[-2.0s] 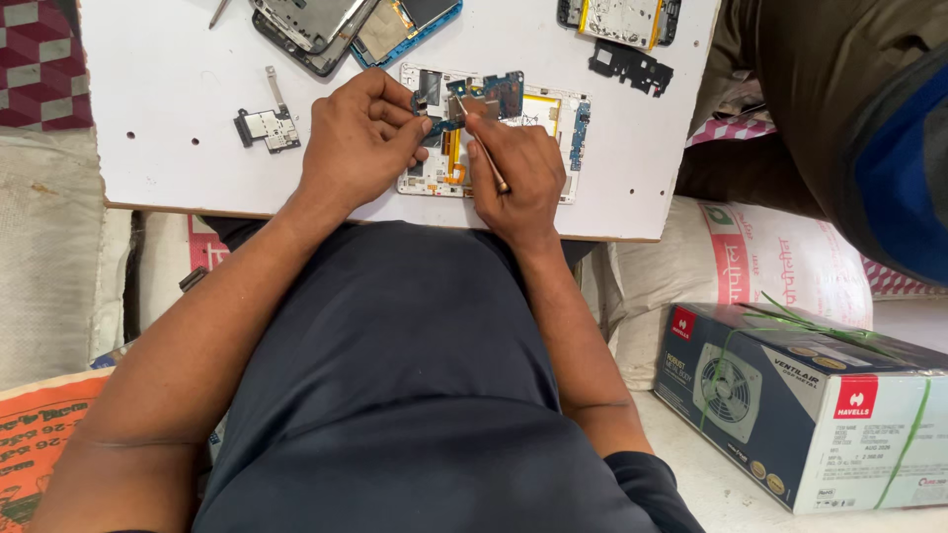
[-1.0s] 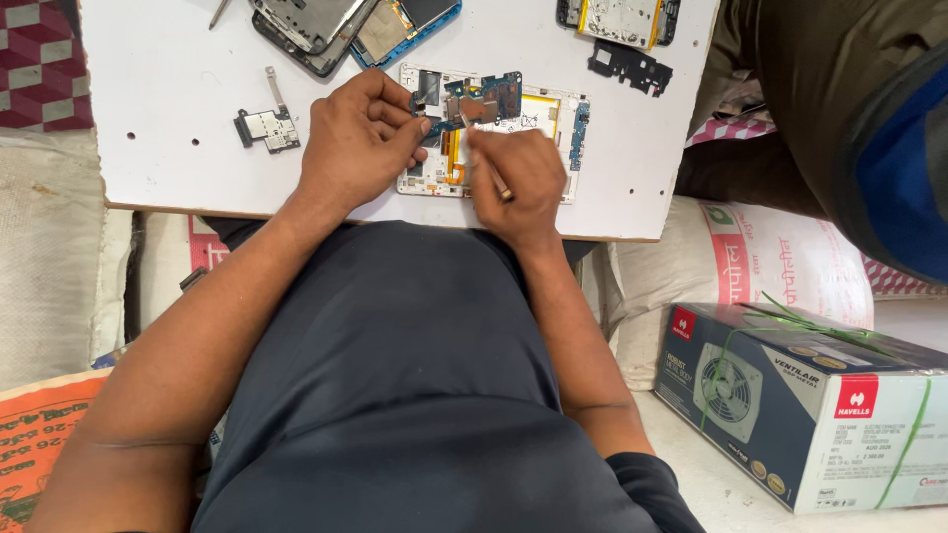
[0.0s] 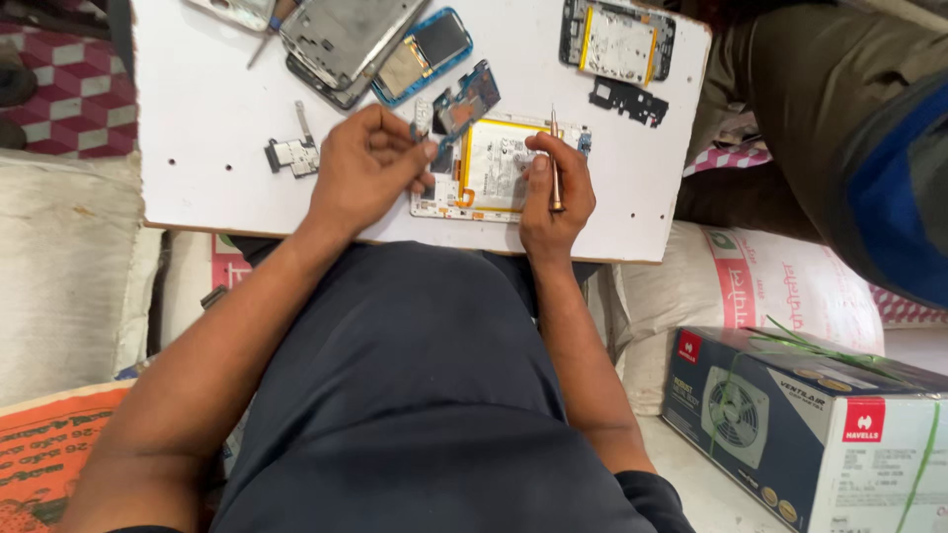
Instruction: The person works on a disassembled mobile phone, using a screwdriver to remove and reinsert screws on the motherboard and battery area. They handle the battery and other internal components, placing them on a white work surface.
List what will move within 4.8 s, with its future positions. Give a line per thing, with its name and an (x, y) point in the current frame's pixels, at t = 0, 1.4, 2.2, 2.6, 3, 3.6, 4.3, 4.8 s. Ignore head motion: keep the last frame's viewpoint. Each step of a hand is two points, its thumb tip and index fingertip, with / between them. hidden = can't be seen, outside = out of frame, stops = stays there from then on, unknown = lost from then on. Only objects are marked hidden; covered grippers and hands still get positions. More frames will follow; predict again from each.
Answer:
blue circuit board: (462, 110) (454, 170) stops
slim copper screwdriver: (555, 163) (542, 159) (505, 186) (486, 213) (487, 214) (488, 214) (514, 202) (611, 172)
left hand: (431, 147)/(414, 144) (448, 228)/(453, 108) (423, 221)/(455, 110) (427, 233)/(451, 104) (429, 234)/(439, 120) (423, 228)/(438, 121) (425, 227)/(433, 114) (449, 236)/(465, 118)
right hand: (543, 158)/(540, 137) (529, 155)/(524, 140) (499, 182)/(499, 170) (477, 206)/(475, 197) (480, 203)/(474, 197) (476, 200)/(471, 194) (504, 198)/(504, 185) (598, 164)/(606, 156)

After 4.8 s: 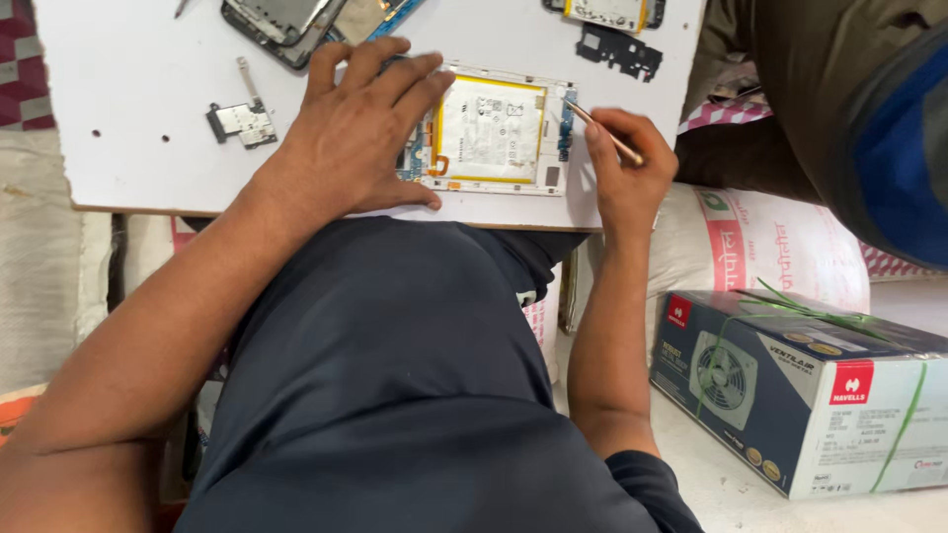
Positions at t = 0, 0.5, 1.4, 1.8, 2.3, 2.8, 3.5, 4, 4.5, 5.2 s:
slim copper screwdriver: (604, 132) (601, 99) (603, 87) (603, 89) (609, 110) (612, 88) (599, 106) (625, 159) (554, 188) (663, 17)
large yellow-edged battery: (489, 130) (489, 130) (489, 130) (489, 130) (489, 130) (489, 130) (504, 136) (564, 103) (455, 93) (562, 1)
left hand: (431, 206)/(443, 71) (428, 200)/(442, 71) (427, 202)/(445, 79) (431, 201)/(449, 74) (434, 202)/(452, 72) (433, 203)/(452, 70) (451, 197)/(495, 72) (463, 187)/(483, 97) (445, 118)/(423, 55) (354, 125)/(334, 90)
right hand: (590, 123)/(599, 114) (576, 101)/(586, 89) (577, 87)/(579, 83) (590, 83)/(577, 83) (610, 103)/(604, 82) (603, 80)/(586, 77) (590, 106)/(569, 82) (605, 138)/(614, 138) (565, 178)/(532, 176) outside

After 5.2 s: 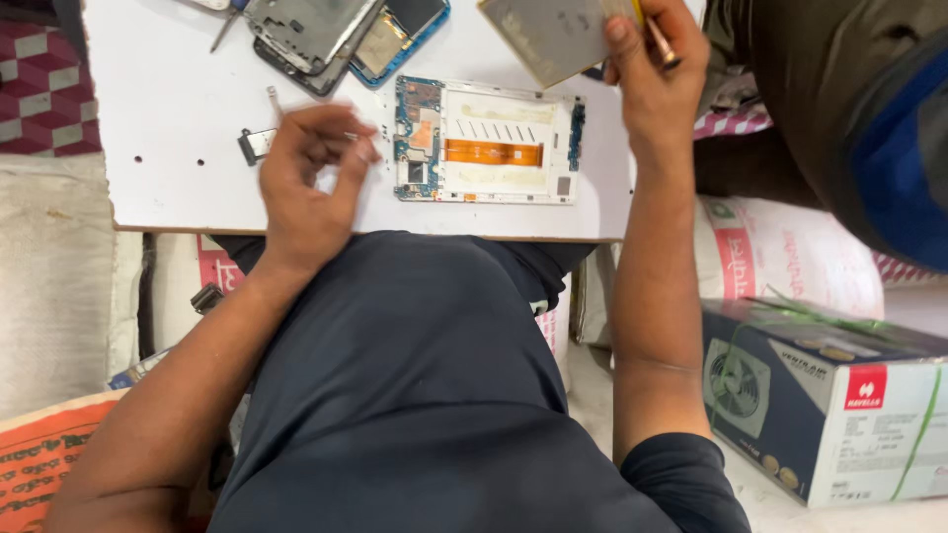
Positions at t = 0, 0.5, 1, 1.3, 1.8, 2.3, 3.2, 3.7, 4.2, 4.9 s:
slim copper screwdriver: (656, 36) outside hidden hidden hidden (592, 209) (564, 193) (562, 195) (556, 198) (547, 193)
large yellow-edged battery: (560, 25) (517, 22) (508, 9) (508, 9) (508, 9) (508, 9) (508, 9) (508, 9) (508, 9) (512, 29)
blue-handled screwdriver: (230, 18) (230, 18) (230, 18) (230, 18) (230, 18) outside outside outside outside outside
left hand: (369, 143)/(351, 111) (404, 170)/(404, 160) (401, 159)/(401, 148) (375, 168)/(379, 152) (396, 171)/(401, 156) outside outside outside outside (476, 65)/outside
right hand: (624, 20)/(624, 7) outside (695, 151)/(709, 110) (752, 202)/(768, 168) (692, 269)/(689, 234) (593, 207)/(561, 183) (571, 189)/(539, 172) (580, 202)/(544, 161) (561, 186)/(539, 155) (547, 181)/(543, 151)

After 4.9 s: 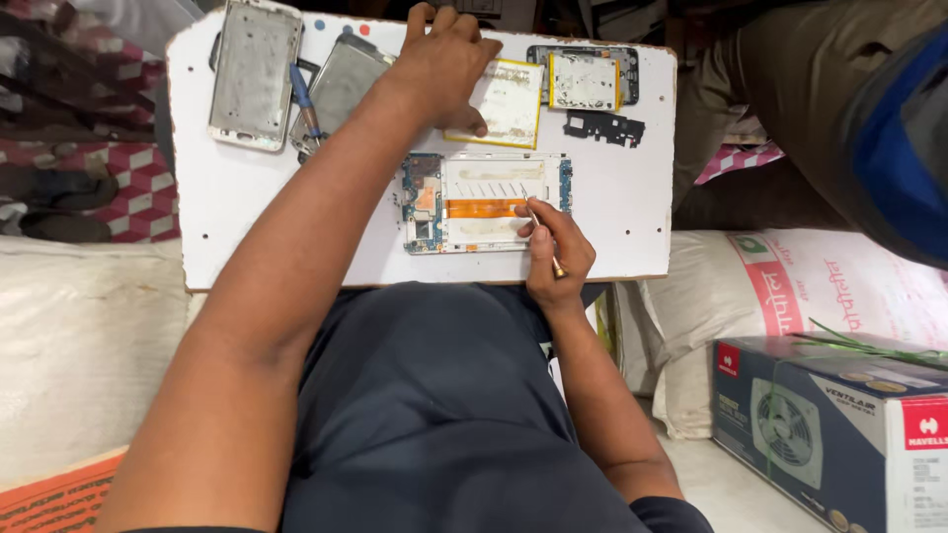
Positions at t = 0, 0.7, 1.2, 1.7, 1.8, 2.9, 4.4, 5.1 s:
slim copper screwdriver: (542, 237) (565, 215) (481, 224) (469, 215) (473, 218) (578, 212) (485, 265) (625, 211)
large yellow-edged battery: (498, 104) (435, 171) (460, 188) (451, 187) (444, 195) (434, 153) (445, 165) (375, 138)
left hand: (476, 135)/(490, 53) (421, 177)/(402, 147) (446, 185)/(453, 155) (432, 184)/(434, 163) (435, 183)/(440, 173) (405, 148)/(413, 126) (442, 200)/(431, 148) (371, 174)/(357, 130)
right hand: (541, 225)/(535, 200) (564, 213)/(563, 182) (479, 224)/(475, 193) (471, 207)/(469, 191) (474, 210)/(470, 191) (568, 207)/(573, 187) (480, 256)/(471, 242) (620, 209)/(629, 188)

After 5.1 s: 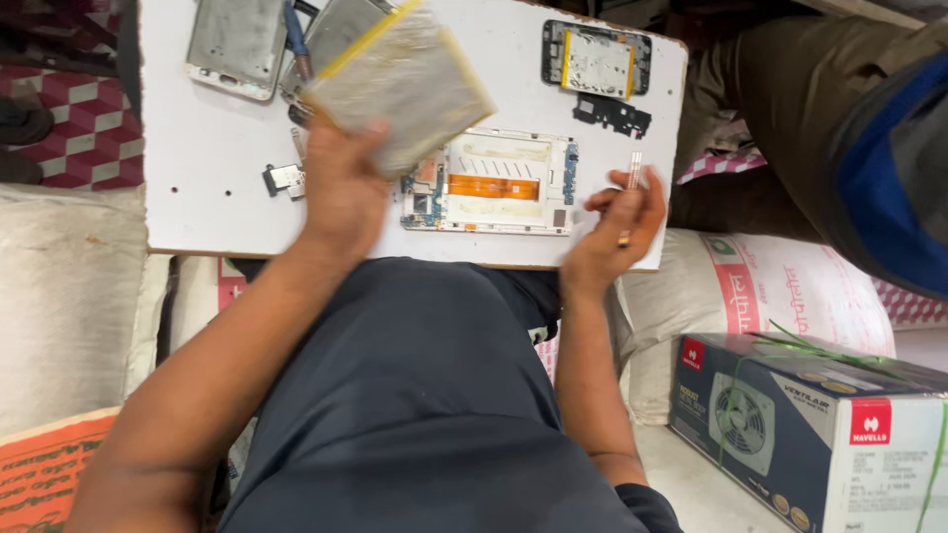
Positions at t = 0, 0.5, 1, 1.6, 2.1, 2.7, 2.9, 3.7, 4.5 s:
slim copper screwdriver: (630, 200) (586, 197) (519, 175) (544, 146) (601, 147) (585, 175) hidden hidden (603, 208)
large yellow-edged battery: (400, 87) (468, 191) (404, 143) (355, 125) (533, 143) (533, 173) (517, 174) (501, 178) (508, 181)
orange ribbon cable: (493, 188) (493, 188) (483, 177) hidden hidden (462, 184) (462, 184) hidden hidden
left hand: (382, 130)/(370, 78) (439, 186)/(446, 142) (375, 173)/(377, 165) (330, 147)/(321, 123) (485, 159)/(511, 156) (417, 162)/(417, 140) (375, 183)/(372, 160) (408, 199)/(410, 173) (505, 209)/(517, 177)
right hand: (625, 197)/(636, 177) (590, 198)/(567, 193) (503, 191)/(502, 159) (524, 177)/(525, 145) (564, 203)/(603, 99) (540, 226)/(555, 129) (534, 228)/(542, 137) (521, 232)/(519, 143) (563, 216)/(580, 198)

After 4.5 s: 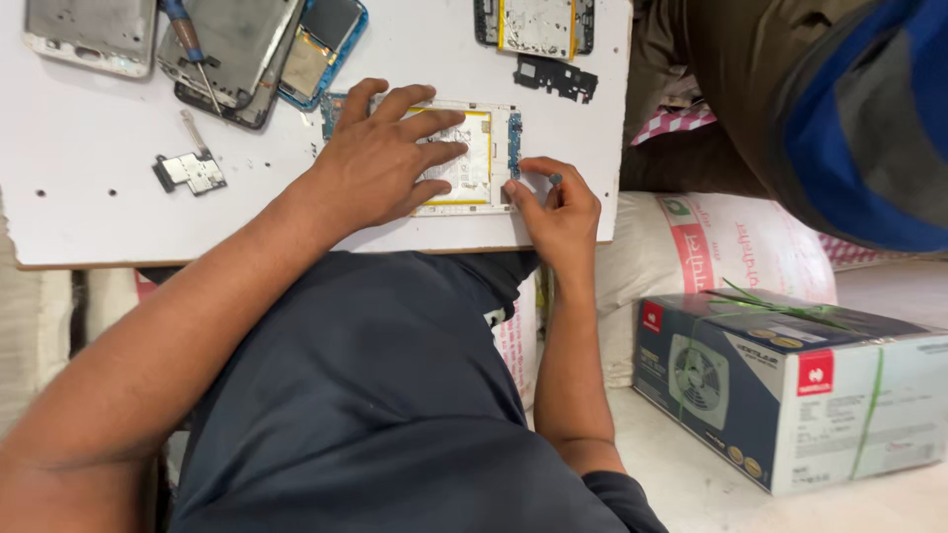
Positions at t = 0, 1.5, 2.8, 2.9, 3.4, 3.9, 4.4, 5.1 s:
blue circuit board: (333, 113) (333, 113) (333, 113) (333, 113) (335, 170) (348, 168) (337, 147) (345, 162)
slim copper screwdriver: (551, 178) (425, 196) (417, 185) (416, 183) (401, 151) (423, 153) (439, 141) (410, 163)
large yellow-edged battery: (444, 157) (395, 158) stops
left hand: (447, 187)/(457, 151) (335, 229)/(342, 199) (338, 176)/(336, 133) (338, 186)/(332, 126) (318, 161)/(322, 137) (339, 188)/(332, 157) (333, 167)/(307, 145) (337, 172)/(316, 151)
right hand: (511, 189)/(526, 169) (397, 206)/(391, 191) (380, 208)/(379, 172) (378, 211)/(379, 168) (367, 191)/(367, 129) (387, 164)/(391, 122) (408, 154)/(408, 114) (378, 183)/(377, 147)

